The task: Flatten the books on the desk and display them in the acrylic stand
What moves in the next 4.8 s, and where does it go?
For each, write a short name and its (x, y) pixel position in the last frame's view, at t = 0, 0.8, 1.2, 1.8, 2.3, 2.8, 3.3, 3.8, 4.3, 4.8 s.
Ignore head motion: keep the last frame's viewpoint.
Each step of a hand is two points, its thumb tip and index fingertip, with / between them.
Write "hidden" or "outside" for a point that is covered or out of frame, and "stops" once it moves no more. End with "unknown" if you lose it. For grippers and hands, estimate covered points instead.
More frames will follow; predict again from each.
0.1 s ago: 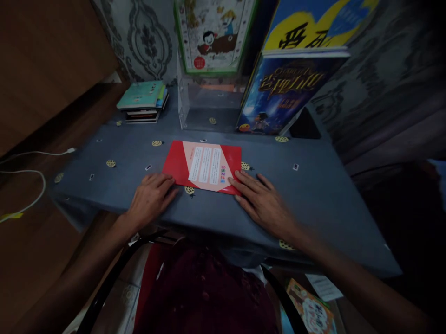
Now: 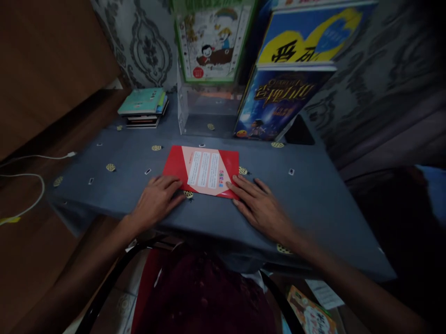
red children's picture book: (201, 171) (213, 178) (213, 154) (209, 178) stops
left hand: (185, 194)/(184, 184) (199, 178)/(192, 188) (191, 130)/(193, 150) (182, 154)/(185, 155) (195, 155)/(198, 149) (196, 156)/(198, 148) (195, 155)/(198, 147) (189, 151)/(195, 144) (181, 150)/(191, 141) (180, 151)/(192, 141)
right hand: (235, 199)/(224, 185) (241, 190)/(236, 185) (252, 152)/(248, 141) (222, 161)/(233, 167) (209, 162)/(198, 150) (232, 159)/(223, 146) (234, 160)/(229, 148) (235, 161)/(229, 151) (191, 178)/(180, 175) (188, 171)/(178, 170)

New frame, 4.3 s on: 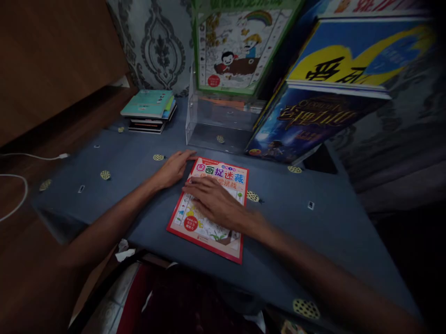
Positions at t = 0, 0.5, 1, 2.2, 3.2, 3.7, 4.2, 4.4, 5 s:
left hand: (185, 162)/(197, 153) (184, 164)/(198, 154) (187, 162)/(197, 153) (241, 268)/(252, 255) (238, 272)/(240, 242) (237, 273)/(240, 240) (220, 246)/(224, 224) (219, 244)/(224, 223) (220, 249)/(225, 221)
right hand: (193, 202)/(181, 194) (191, 191)/(179, 187) (243, 179)/(228, 171) (243, 184)/(235, 170) (249, 217)/(235, 207) (249, 219)/(234, 209) (233, 213)/(221, 201) (231, 208)/(219, 198) (231, 175)/(226, 165)

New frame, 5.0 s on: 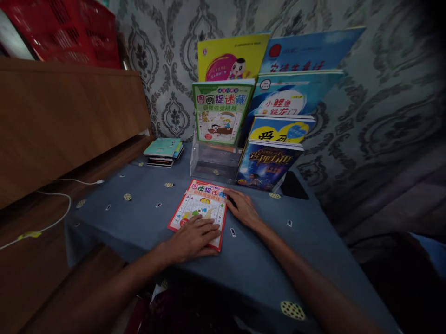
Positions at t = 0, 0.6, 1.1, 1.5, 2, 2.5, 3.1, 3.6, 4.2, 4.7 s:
left hand: (218, 255)/(221, 233) (216, 234)/(219, 233) (223, 254)/(215, 247) (225, 259)/(215, 252) (227, 258)/(222, 248) (227, 254)/(229, 229) (204, 203)/(203, 192) (192, 192)/(196, 182) stops
right hand: (225, 198)/(221, 191) (224, 201)/(220, 193) (225, 201)/(220, 193) (225, 200)/(220, 193) (225, 200)/(220, 194) (226, 202)/(221, 194) (223, 206)/(220, 195) (199, 196)/(192, 187) (218, 200)/(219, 188) (213, 217)/(212, 197)

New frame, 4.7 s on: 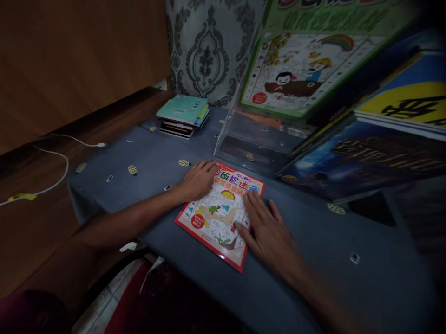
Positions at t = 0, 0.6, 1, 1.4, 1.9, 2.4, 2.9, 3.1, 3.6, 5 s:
red children's picture book: (224, 210) (224, 210) (224, 210) (224, 210) (224, 210) (215, 211) (218, 213) (218, 213) (216, 210) (216, 195)
left hand: (208, 180)/(219, 166) (210, 177)/(219, 167) (209, 177)/(219, 166) (212, 175)/(220, 168) (215, 175)/(219, 176) (240, 228)/(235, 203) (239, 217)/(231, 219) (237, 215)/(229, 220) (238, 223)/(231, 220) (215, 169)/(215, 158)
right hand: (236, 221)/(239, 194) (260, 244)/(256, 258) (237, 244)/(236, 255) (236, 248)/(236, 257) (252, 231)/(244, 223) (272, 220)/(258, 211) (288, 207)/(281, 196) (288, 208)/(281, 196) (273, 214)/(262, 199) (237, 185)/(237, 172)

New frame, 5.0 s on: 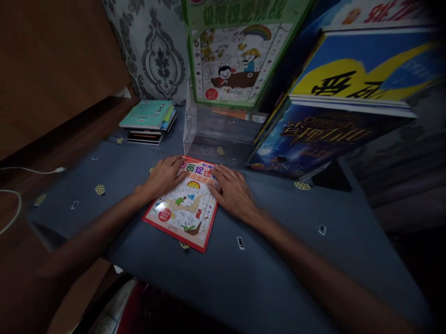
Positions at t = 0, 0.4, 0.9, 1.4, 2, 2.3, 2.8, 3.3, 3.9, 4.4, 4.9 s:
red children's picture book: (187, 199) (187, 199) (187, 199) (187, 199) (187, 199) (187, 199) (187, 199) (187, 199) (188, 203) (187, 203) (185, 172)
left hand: (187, 171)/(186, 160) (188, 171)/(186, 160) (187, 171)/(186, 161) (187, 172)/(184, 162) (186, 171)/(185, 161) (186, 171)/(185, 162) (186, 171)/(186, 160) (181, 168)/(183, 159) (181, 165)/(178, 163) (176, 154)/(176, 154) (141, 151)/(152, 147)
right hand: (209, 184)/(209, 170) (212, 189)/(212, 170) (210, 207)/(210, 185) (155, 239)/(144, 231) (197, 240)/(183, 222) (214, 184)/(208, 170) (210, 187)/(211, 171) (210, 187)/(211, 171) (210, 187)/(214, 167) (212, 183)/(208, 182) (234, 190)/(218, 176)

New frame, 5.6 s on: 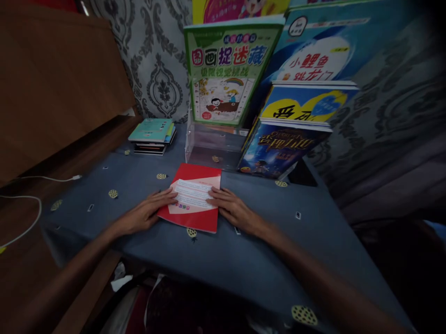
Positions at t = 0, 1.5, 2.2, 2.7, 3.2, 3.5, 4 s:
left hand: (163, 213)/(180, 201) (184, 175)/(189, 169) (204, 222)/(221, 223) (190, 198)/(202, 199) (181, 176)/(188, 173) stops
right hand: (216, 208)/(205, 201) (217, 183)/(214, 172) (213, 184)/(216, 168) (215, 185)/(213, 176) (170, 208)/(166, 206) (173, 228)/(165, 224) (213, 191)/(208, 181)

